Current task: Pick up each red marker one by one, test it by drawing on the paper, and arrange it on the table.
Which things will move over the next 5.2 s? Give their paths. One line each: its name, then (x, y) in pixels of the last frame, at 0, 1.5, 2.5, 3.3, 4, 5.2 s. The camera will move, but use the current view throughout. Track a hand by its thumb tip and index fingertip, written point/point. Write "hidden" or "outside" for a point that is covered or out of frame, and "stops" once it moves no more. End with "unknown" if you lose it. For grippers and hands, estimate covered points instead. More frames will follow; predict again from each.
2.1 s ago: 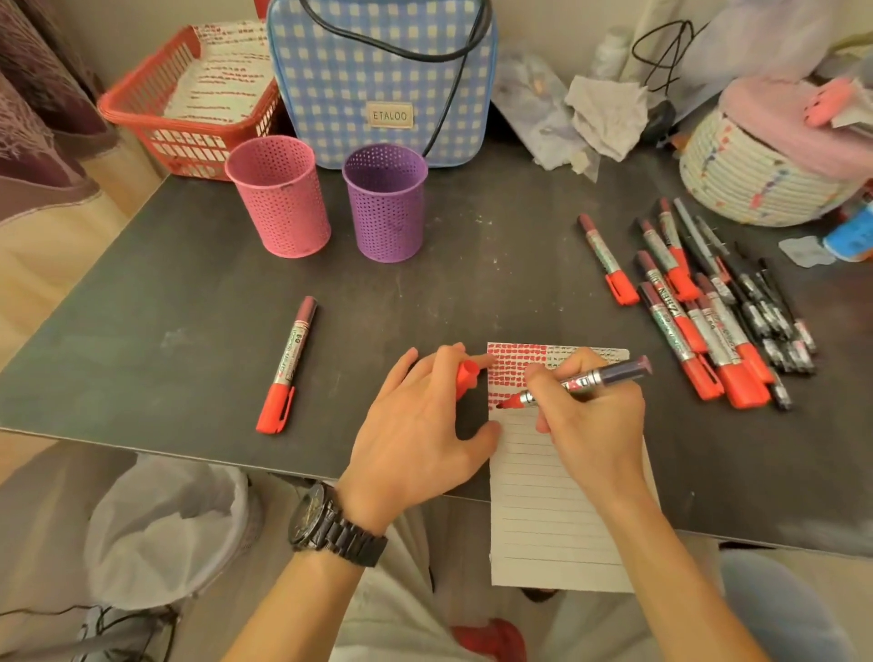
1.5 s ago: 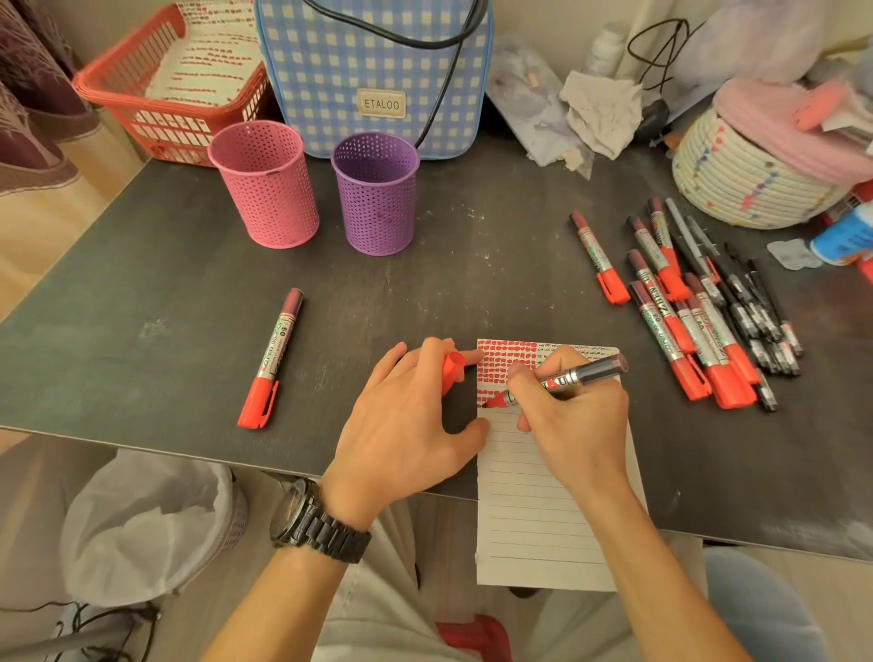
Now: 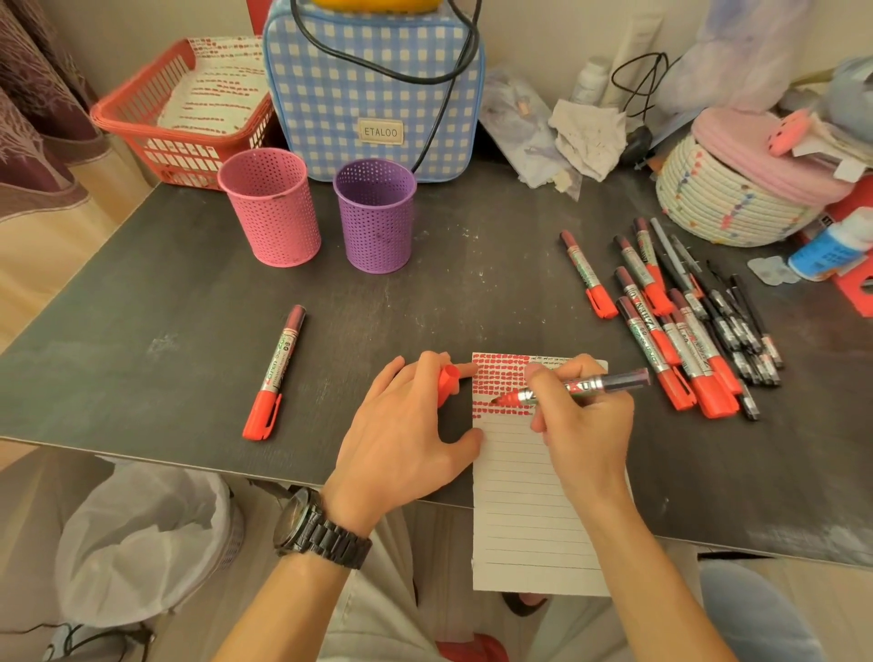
red marker with dark end: (573, 388) (680, 404) (639, 490) (594, 547) (574, 521) (326, 379)
red marker cap: (447, 381) (581, 376) (594, 475) (625, 547) (564, 497) (291, 434)
left hand: (485, 430)/(459, 382) (569, 397)/(577, 375) (596, 488)/(604, 447) (564, 356)/(544, 433) (549, 422)/(590, 426) (261, 438)/(262, 399)
right hand: (535, 364)/(542, 395) (712, 393)/(675, 404) (668, 489)/(641, 512) (617, 548)/(540, 564) (604, 517)/(555, 543) (330, 355)/(345, 311)

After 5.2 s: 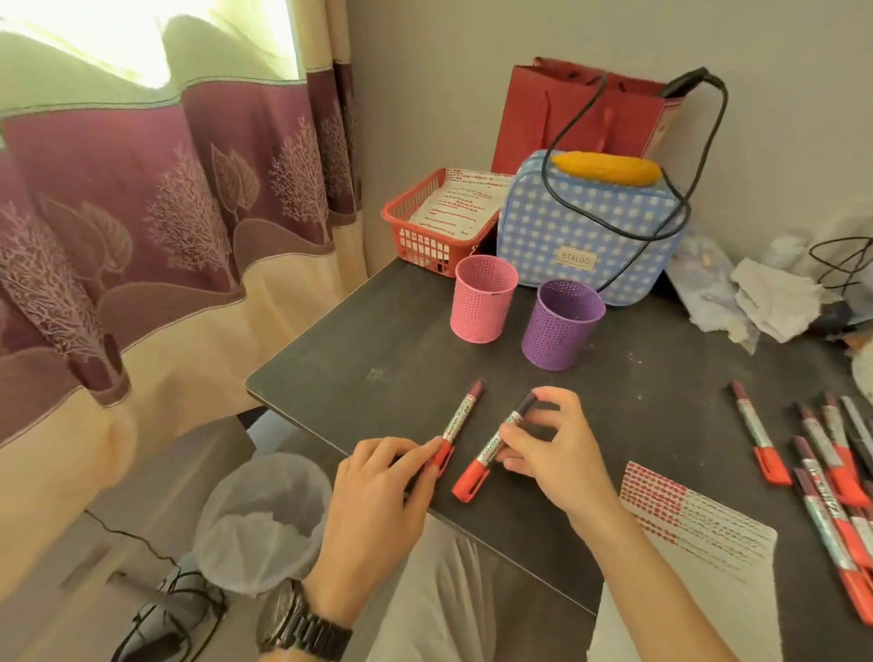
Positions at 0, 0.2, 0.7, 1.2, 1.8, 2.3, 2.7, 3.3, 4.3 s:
red marker with dark end: (495, 445) (481, 446) (479, 452) (479, 456) (479, 459) (489, 457) stops
red marker: (758, 431) (758, 431) (758, 431) (758, 431) (758, 431) (758, 431) (758, 431) (727, 411) (798, 576)
red marker cap: (773, 467) (773, 467) (773, 467) (773, 467) (773, 467) (773, 467) (773, 467) (727, 442) hidden
left hand: (436, 474)/(444, 443) (433, 483)/(443, 451) (439, 497)/(444, 457) (439, 502)/(442, 459) (440, 505)/(440, 458) (477, 500)/(473, 427) (701, 490)/(706, 435) (746, 450)/(735, 440) (744, 550)/(723, 594)
right hand: (500, 426)/(525, 395) (486, 424)/(508, 393) (488, 431)/(510, 400) (488, 434)/(513, 402) (490, 435)/(515, 404) (516, 432)/(527, 413) (788, 599)/(792, 579) (788, 635)/(784, 606) (872, 558)/(838, 568)

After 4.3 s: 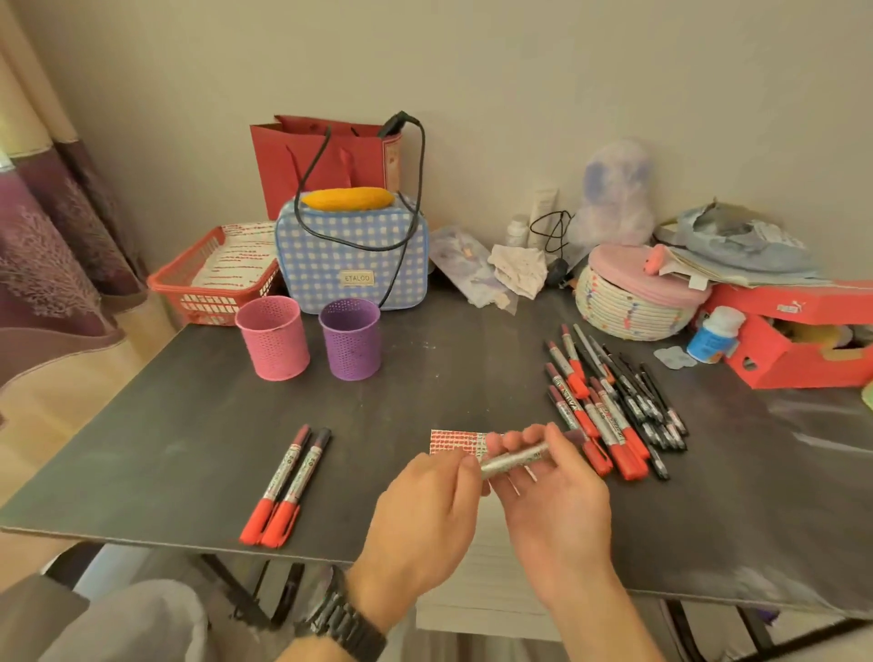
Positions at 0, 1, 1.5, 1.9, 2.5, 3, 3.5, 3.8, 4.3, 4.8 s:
red marker: (516, 459) (625, 448) (523, 453) (505, 435) (488, 446) (485, 449) (485, 449) (486, 449) (486, 449) (505, 441)
red marker cap: hidden (410, 536) (405, 459) stops
left hand: (472, 457)/(479, 498) (395, 488)/(392, 554) (437, 501)/(420, 462) (445, 502)/(414, 459) (441, 494)/(415, 460) stops
right hand: (542, 424)/(522, 440) (644, 386)/(652, 431) (565, 401)/(496, 428) (472, 416)/(478, 425) (462, 439)/(465, 458) (456, 439)/(461, 458) (458, 440)/(461, 459) (458, 440)/(461, 459) (459, 440)/(460, 457) (477, 427)/(488, 451)

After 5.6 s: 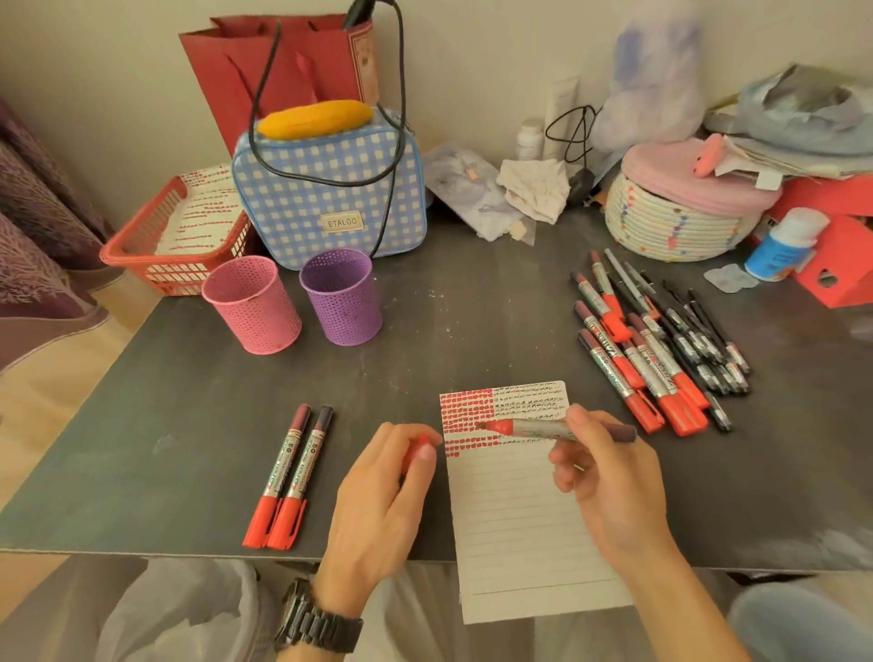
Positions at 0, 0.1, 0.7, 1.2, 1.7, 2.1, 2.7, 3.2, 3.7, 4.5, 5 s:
red marker: (554, 429) (554, 435) (547, 435) (542, 415) (558, 431) (554, 448) (530, 502) (482, 573) (483, 660) (465, 541) (331, 475)
red marker cap: (415, 452) (419, 452) (440, 446) (466, 419) (485, 415) (468, 435) (463, 479) (455, 548) (430, 549) (401, 549) (307, 534)
left hand: (423, 443)/(443, 443) (433, 446)/(449, 433) (457, 455)/(461, 424) (486, 432)/(494, 397) (509, 434)/(522, 401) (498, 449)/(509, 421) (494, 495)/(502, 463) (397, 408)/(400, 488) (437, 496)/(405, 592) (383, 548)/(408, 513) (298, 553)/(299, 520)
right hand: (569, 408)/(544, 419) (572, 403)/(541, 417) (573, 404)/(539, 427) (574, 376)/(545, 433) (587, 396)/(568, 477) (600, 462)/(576, 468) (547, 516)/(519, 504) (498, 587)/(472, 588) outside (484, 542)/(503, 508) (351, 418)/(357, 391)

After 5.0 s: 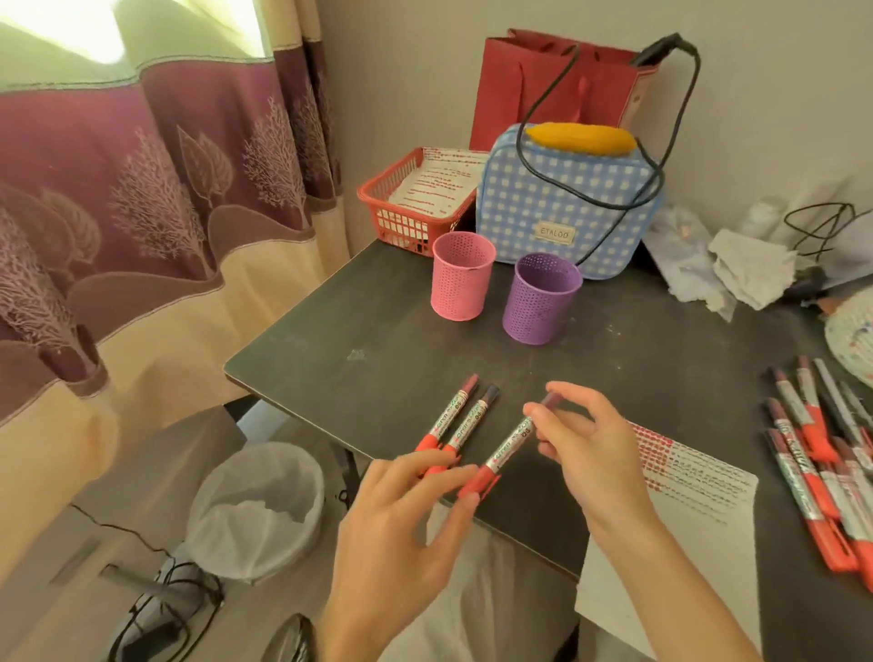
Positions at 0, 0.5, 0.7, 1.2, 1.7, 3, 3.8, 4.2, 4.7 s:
red marker: (510, 445) (484, 445) stops
red marker: (808, 500) (808, 500) (808, 500) (808, 500) (808, 500) (740, 433) (756, 630) (747, 646) (734, 650)
red marker cap: (832, 546) (832, 546) (832, 546) (832, 546) (832, 546) (745, 490) (678, 616) (659, 620) (630, 544)
left hand: (475, 494)/(481, 468) (447, 495)/(451, 458) (447, 491)/(452, 468) (444, 491)/(453, 466) (670, 482)/(676, 448) (736, 453)/(747, 453) (683, 579)/(686, 569) (668, 559)/(662, 628) (704, 582)/(631, 632)
right hand: (532, 406)/(545, 385) (501, 402)/(508, 385) (497, 401)/(505, 382) (503, 403)/(512, 381) (751, 580)/(755, 562) (765, 597)/(764, 578) (818, 626)/(766, 626) (794, 622)/outside (846, 602)/outside

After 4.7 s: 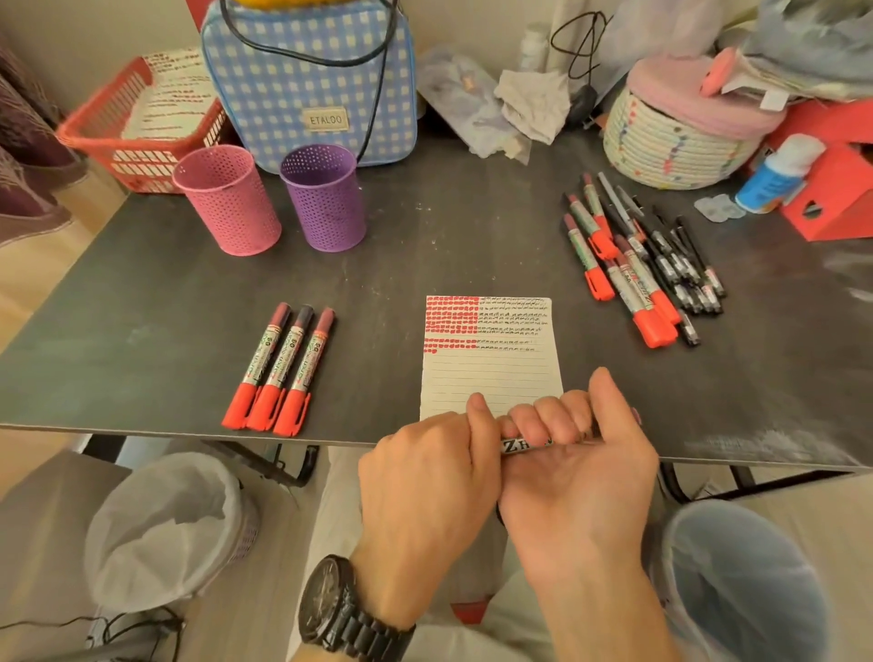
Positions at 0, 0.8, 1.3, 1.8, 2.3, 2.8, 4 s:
red marker: (525, 444) (555, 333) (517, 320) (512, 333) (509, 334) (505, 333) (530, 322)
red marker cap: (445, 398) (418, 338) (408, 351) stops
left hand: (481, 401)/(450, 471) (439, 369)/(430, 332) (454, 388)/(425, 331) (449, 377)/(422, 326) (449, 377)/(422, 323) (448, 377)/(420, 333) (451, 380)/(430, 325)
right hand: (595, 365)/(585, 435) (604, 290)/(520, 315) (466, 299)/(475, 326) (463, 328)/(468, 343) (462, 329)/(464, 345) (461, 324)/(467, 343) (483, 298)/(491, 327)

